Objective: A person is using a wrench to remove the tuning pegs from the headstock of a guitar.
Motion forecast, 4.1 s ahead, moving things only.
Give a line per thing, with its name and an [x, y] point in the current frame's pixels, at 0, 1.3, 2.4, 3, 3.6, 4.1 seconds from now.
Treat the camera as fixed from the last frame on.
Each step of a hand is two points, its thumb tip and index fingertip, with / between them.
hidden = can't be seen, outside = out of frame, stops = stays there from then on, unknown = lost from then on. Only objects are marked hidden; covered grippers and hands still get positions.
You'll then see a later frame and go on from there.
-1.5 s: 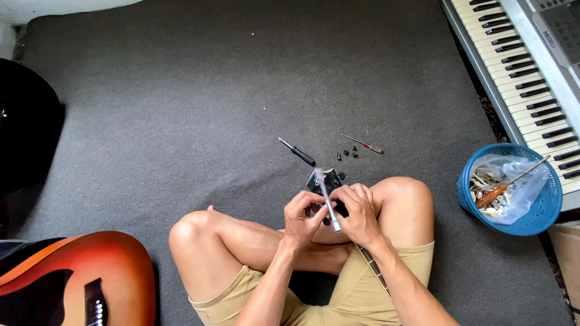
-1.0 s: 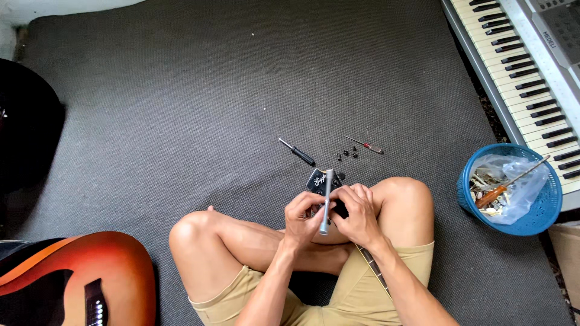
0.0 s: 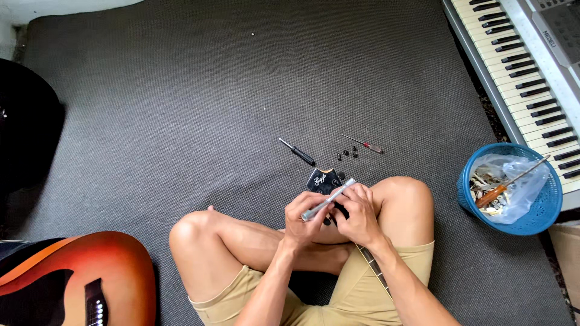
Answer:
silver Y-shaped socket wrench: [329, 199] [327, 204] [296, 187] stops
left hand: [330, 203]/[329, 200] [329, 206]/[330, 202] [308, 188]/[304, 187] [304, 186]/[301, 184] stops
right hand: [331, 210]/[334, 207] [333, 210]/[330, 204] [326, 207]/[330, 201] [327, 207]/[331, 203] [329, 210]/[327, 198] [328, 211]/[326, 196]

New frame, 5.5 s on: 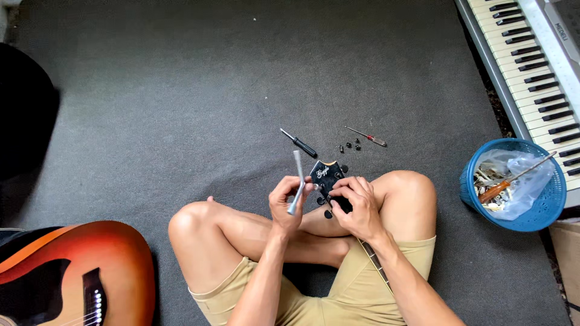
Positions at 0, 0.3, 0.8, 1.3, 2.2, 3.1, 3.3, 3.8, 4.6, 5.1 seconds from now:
silver Y-shaped socket wrench: [301, 183] [317, 187] [327, 193] [332, 194] [331, 198] [331, 194] [330, 195] [331, 192] [332, 189] [322, 187]
left hand: [311, 182]/[310, 179] [325, 190]/[325, 188] [332, 193]/[333, 190] [337, 196]/[330, 194] [334, 198]/[331, 195] [331, 196]/[333, 191] [333, 196]/[330, 193] [332, 197]/[332, 191] [333, 196]/[333, 189] [331, 193]/[326, 188]

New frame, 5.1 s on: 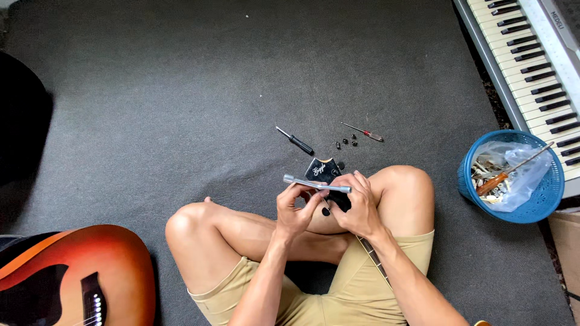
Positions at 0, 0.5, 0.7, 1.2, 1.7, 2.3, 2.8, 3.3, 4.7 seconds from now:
silver Y-shaped socket wrench: [317, 186] [303, 177] [304, 177] [302, 176] [301, 176] [302, 176] [298, 175] [277, 191] [293, 192]
left hand: [327, 191]/[322, 187] [310, 183]/[306, 181] [310, 183]/[306, 181] [309, 182]/[304, 179] [307, 181]/[304, 179] [307, 181]/[304, 179] [303, 180]/[300, 179] [286, 182]/[294, 203] [297, 188]/[312, 200]
right hand: [331, 204]/[330, 192] [325, 198]/[328, 192] [326, 198]/[328, 193] [327, 198]/[328, 194] [328, 199]/[326, 192] [327, 197]/[329, 194] [330, 196]/[329, 191] [351, 182]/[342, 175] [329, 198]/[330, 193]

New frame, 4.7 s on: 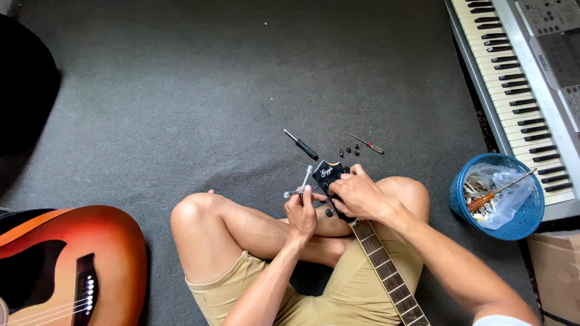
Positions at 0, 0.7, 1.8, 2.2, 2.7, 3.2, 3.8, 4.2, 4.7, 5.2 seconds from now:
silver Y-shaped socket wrench: [302, 189] [304, 186] [303, 187] [307, 189] [302, 188] [307, 190] [312, 189] [312, 189] [315, 194] [322, 198]
left hand: [307, 186]/[319, 199] [310, 187]/[321, 199] [313, 186]/[327, 190] [330, 192]/[328, 193] [330, 191]/[329, 193] [331, 197]/[329, 197] [331, 193]/[331, 195] [333, 195]/[333, 194] [336, 196]/[337, 192] [338, 200]/[338, 201]
right hand: [334, 200]/[335, 195] [333, 200]/[338, 196] [335, 200]/[337, 197] [333, 197]/[335, 192] [351, 185]/[347, 181] [330, 202]/[336, 198] [338, 197]/[334, 197] [338, 199]/[337, 198] [339, 196]/[338, 190] [339, 196]/[340, 196]

